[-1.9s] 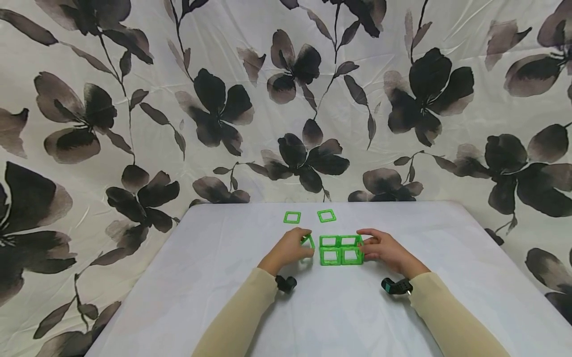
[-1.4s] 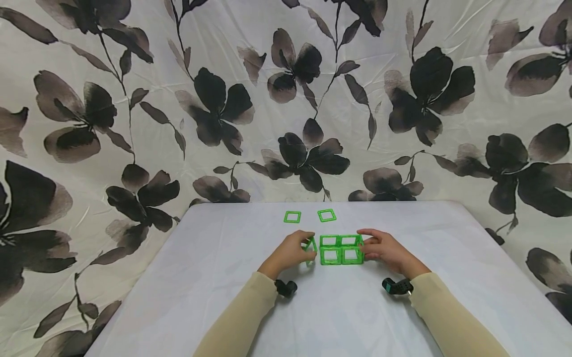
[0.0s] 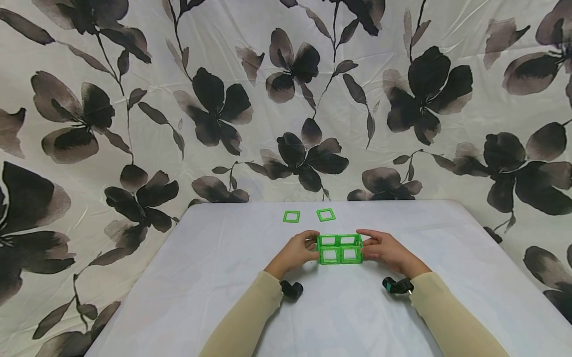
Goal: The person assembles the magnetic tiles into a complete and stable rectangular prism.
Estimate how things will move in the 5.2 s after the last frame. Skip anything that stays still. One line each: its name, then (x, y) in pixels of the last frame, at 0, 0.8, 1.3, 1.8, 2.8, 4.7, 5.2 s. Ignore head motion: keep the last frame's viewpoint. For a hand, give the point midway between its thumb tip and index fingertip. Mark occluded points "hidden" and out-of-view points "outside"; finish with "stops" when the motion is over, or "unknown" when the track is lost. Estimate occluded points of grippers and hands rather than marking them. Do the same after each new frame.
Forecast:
left hand: (312, 242) (312, 243) (314, 242) (314, 243) (307, 230) unknown

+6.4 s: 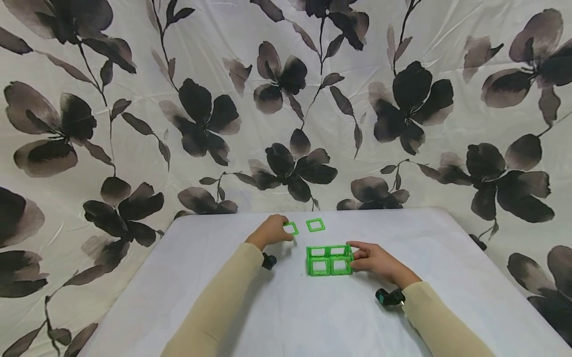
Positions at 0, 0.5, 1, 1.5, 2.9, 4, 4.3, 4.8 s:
green square magnetic tile: (290, 229) (296, 231) (303, 234) (308, 238) (326, 246) (335, 250) stops
left hand: (282, 229) (289, 230) (295, 234) (301, 237) (319, 246) (326, 249) stops

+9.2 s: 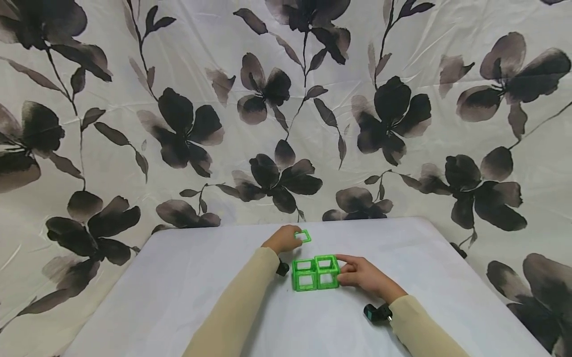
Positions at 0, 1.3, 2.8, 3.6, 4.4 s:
green square magnetic tile: (302, 237) (303, 240) (289, 249) (288, 250) (292, 256)
left hand: (293, 235) (292, 240) (280, 250) (277, 251) (283, 257)

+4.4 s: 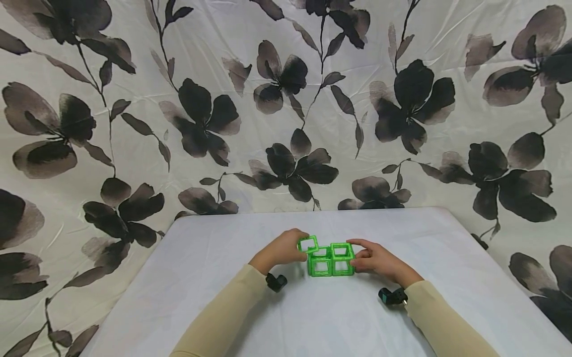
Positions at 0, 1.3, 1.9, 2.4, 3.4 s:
green square magnetic tile: (307, 244) (319, 252) stops
left hand: (298, 245) (310, 252) stops

